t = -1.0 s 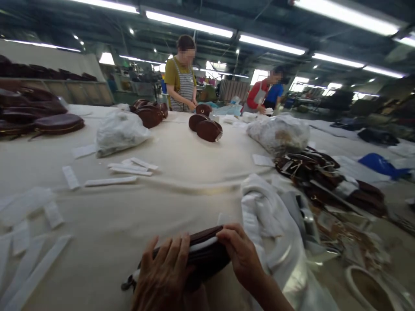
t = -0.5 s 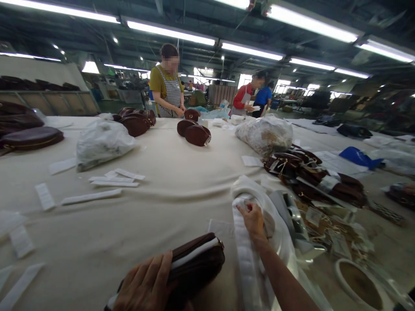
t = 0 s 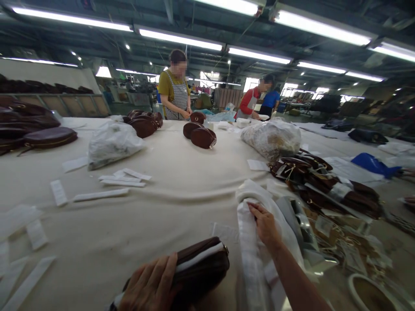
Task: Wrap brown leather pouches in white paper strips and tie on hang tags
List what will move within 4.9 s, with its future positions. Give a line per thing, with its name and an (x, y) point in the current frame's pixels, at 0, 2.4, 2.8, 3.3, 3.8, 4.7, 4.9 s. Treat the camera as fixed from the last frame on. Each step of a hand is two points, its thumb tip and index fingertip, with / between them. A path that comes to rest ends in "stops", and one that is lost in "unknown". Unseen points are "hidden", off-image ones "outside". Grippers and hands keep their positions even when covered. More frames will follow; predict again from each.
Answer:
brown leather pouch: (183, 272) (180, 285) (182, 290) (179, 288) (180, 287) (175, 281) (177, 274)
left hand: (176, 281)/(176, 256) (178, 253)/(181, 247) (175, 253)/(175, 250) (171, 252)/(175, 246) (169, 251)/(173, 244) outside/(177, 289) (165, 305)/(177, 283)

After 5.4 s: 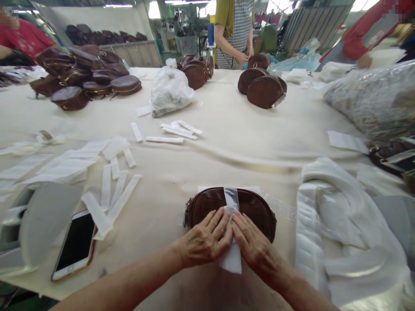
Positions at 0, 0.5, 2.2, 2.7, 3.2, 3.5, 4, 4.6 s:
brown leather pouch: (231, 218) (231, 219) (240, 221) (238, 222) (239, 222) (238, 220) (233, 215) (232, 214)
white paper wrapping strip: (231, 229) (231, 231) (237, 230) (234, 228) (236, 228) (235, 226) (232, 222) (232, 213)
white paper strip: hidden hidden hidden hidden outside (252, 254) (252, 242) (273, 246)
left hand: (225, 242)/(231, 230) (223, 242)/(232, 232) (217, 239)/(247, 247) (221, 242)/(242, 238) (223, 239)/(244, 236) (223, 234)/(240, 233) (223, 240)/(238, 232) (225, 243)/(233, 232)

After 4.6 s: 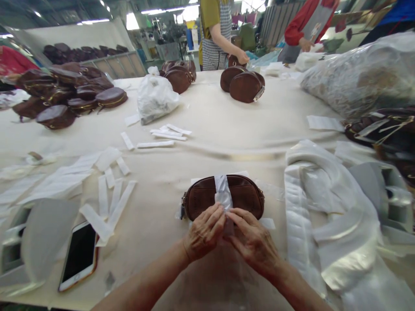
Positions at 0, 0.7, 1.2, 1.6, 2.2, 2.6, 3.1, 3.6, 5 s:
white paper wrapping strip: (224, 200) (223, 200) (224, 203) (226, 204) (225, 200) (225, 201) (225, 200) (222, 199) (228, 216)
left hand: (220, 228)/(226, 217) (223, 226)/(229, 217) (226, 228)/(230, 217) (231, 239)/(231, 218) (227, 225)/(231, 216) (228, 226)/(231, 217) (227, 226)/(231, 217) (227, 226)/(228, 215) (226, 229)/(232, 222)
right hand: (231, 233)/(224, 214) (238, 228)/(228, 215) (238, 222)/(236, 209) (237, 221)/(236, 209) (237, 219)/(236, 209) (249, 249)/(239, 239) (249, 235)/(240, 225) (238, 219)/(228, 219) (244, 261)/(231, 256)

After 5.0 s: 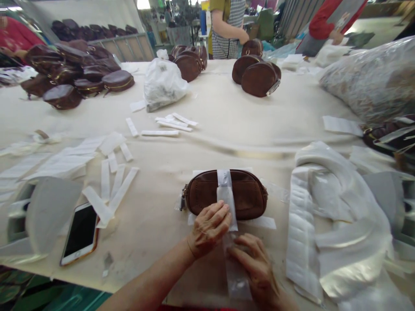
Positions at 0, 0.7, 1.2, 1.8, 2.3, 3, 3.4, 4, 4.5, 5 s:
white paper wrapping strip: (228, 212) (226, 218) (225, 212) (225, 198) (223, 189) (224, 190) (225, 192) (229, 196) stops
left hand: (226, 224)/(232, 218) (228, 224)/(231, 224) (221, 233)/(230, 225) (219, 236)/(219, 236) (227, 213)/(230, 208) (229, 213)/(230, 198) (229, 211)/(229, 195) (227, 211)/(230, 197) (230, 214)/(230, 198) (229, 214)/(234, 195)
right hand: (241, 257)/(228, 251) (231, 278)/(224, 281) (232, 249)/(224, 252) (222, 190)/(222, 197) (222, 190)/(224, 197) (225, 183)/(227, 191) (226, 182)/(227, 190) (298, 198)/(299, 191) outside outside

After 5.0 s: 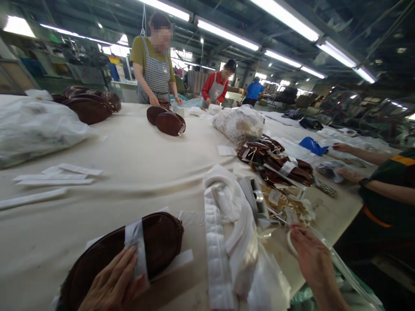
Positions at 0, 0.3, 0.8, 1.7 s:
brown leather pouch: (123, 261) (123, 261) (128, 258) (132, 257)
right hand: (289, 228)/(287, 227) (277, 241)/(275, 244) unknown

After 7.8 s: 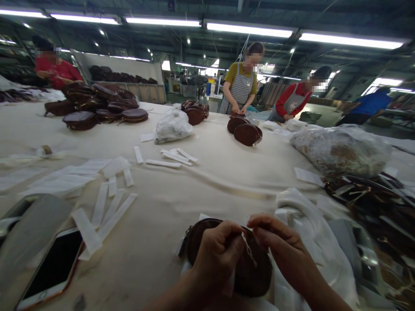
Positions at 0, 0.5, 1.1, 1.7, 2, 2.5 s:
brown leather pouch: (229, 257) (229, 257) (229, 257) (229, 257) (229, 257) (213, 252)
white paper wrapping strip: (229, 281) (229, 281) (229, 281) (229, 281) (229, 281) (207, 263)
hang tag with string: (248, 246) (205, 243) (178, 251) (174, 257) (172, 254) (197, 246)
left hand: (245, 238)/(248, 241) (207, 227)/(201, 232) (184, 248)/(185, 256) (175, 260)/(180, 261) (170, 259)/(175, 263) (180, 242)/(183, 240)
right hand: (253, 237)/(248, 232) (218, 249)/(214, 256) (184, 264)/(177, 256) (178, 262)/(179, 239) (177, 257)/(176, 257) (189, 228)/(194, 233)

